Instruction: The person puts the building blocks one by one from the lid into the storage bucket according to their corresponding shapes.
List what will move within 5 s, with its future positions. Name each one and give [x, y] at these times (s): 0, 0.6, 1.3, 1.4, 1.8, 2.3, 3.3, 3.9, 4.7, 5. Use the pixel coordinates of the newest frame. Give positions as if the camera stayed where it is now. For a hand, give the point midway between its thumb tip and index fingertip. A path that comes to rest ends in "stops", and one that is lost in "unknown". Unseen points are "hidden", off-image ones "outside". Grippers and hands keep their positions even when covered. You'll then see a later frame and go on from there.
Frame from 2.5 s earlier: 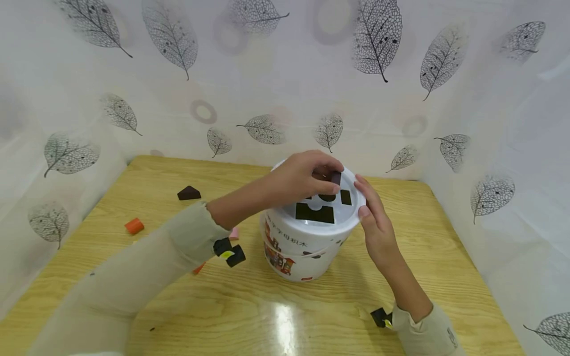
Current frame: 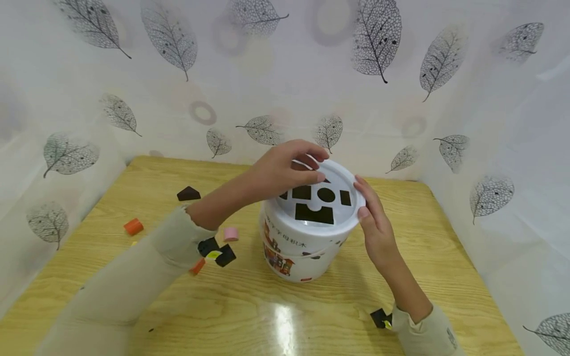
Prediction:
pink semicircle block: [232, 234] [232, 234] [232, 234] [232, 234] [232, 234] [232, 232] [232, 224] [232, 206] [237, 203] [238, 202]
left hand: [326, 167] [255, 163] [239, 205] [238, 210] [236, 220] [236, 230] [236, 223] [235, 204] [241, 205] [242, 203]

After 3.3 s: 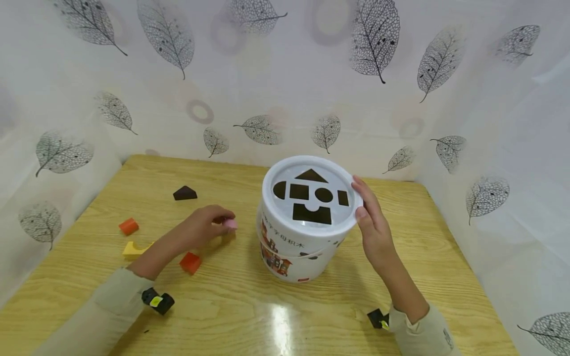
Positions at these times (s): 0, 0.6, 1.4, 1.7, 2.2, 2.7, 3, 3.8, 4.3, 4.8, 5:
pink semicircle block: [230, 224] [229, 206] [235, 203] [236, 202] [240, 194] [251, 186] [260, 180] [281, 179] [282, 182] [283, 183] hidden
left hand: [233, 223] [232, 204] [238, 204] [240, 203] [244, 195] [256, 187] [265, 181] [285, 179] stops

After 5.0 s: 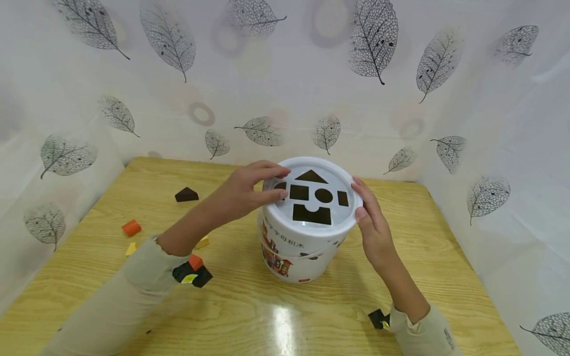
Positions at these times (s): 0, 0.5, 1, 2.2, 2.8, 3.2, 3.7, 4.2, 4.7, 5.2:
yellow cube block: [203, 241] [203, 241] [203, 241] [203, 241] [201, 237] [201, 237] [204, 225] [220, 219] [233, 201] [266, 185]
left hand: [287, 183] [279, 179] [236, 181] [198, 225] [201, 236] [201, 235] [204, 222] [218, 220] [231, 202] [262, 185]

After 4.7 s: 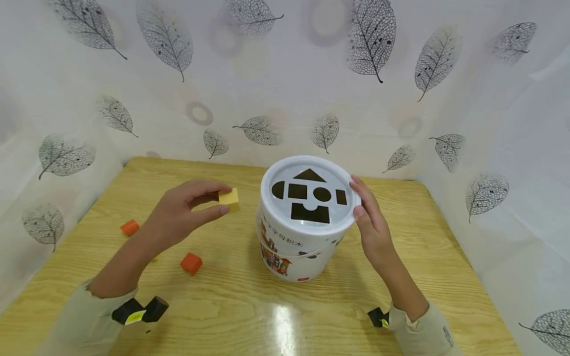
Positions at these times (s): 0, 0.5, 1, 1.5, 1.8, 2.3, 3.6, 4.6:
yellow cube block: [229, 200] [261, 184] [285, 179] [299, 182] [302, 185] [301, 187] hidden hidden
left hand: [229, 202] [260, 184] [285, 178] [299, 181] [303, 186] [302, 188] [266, 183] [199, 212]

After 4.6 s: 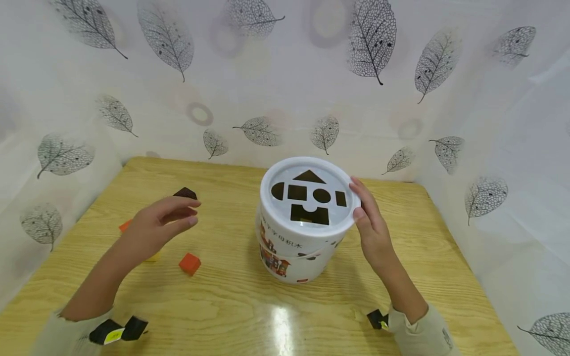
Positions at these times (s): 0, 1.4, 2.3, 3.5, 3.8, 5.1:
orange cube block: [190, 264] [193, 263] [192, 253] [229, 197] [243, 180] [302, 188]
left hand: [198, 213] [195, 262] [194, 249] [229, 195] [244, 180] [305, 190]

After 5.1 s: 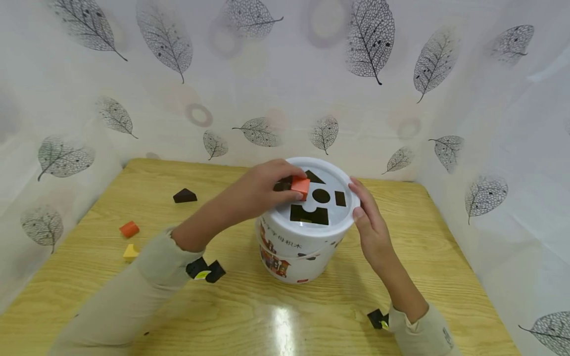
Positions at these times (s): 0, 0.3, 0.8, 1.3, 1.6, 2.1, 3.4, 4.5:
orange cylinder block: [129, 229] [129, 229] [129, 229] [129, 229] [129, 229] [129, 229] [131, 228] [146, 212]
left hand: [304, 190] [304, 190] [299, 187] [255, 180] [213, 184] [147, 205] [136, 222] [149, 209]

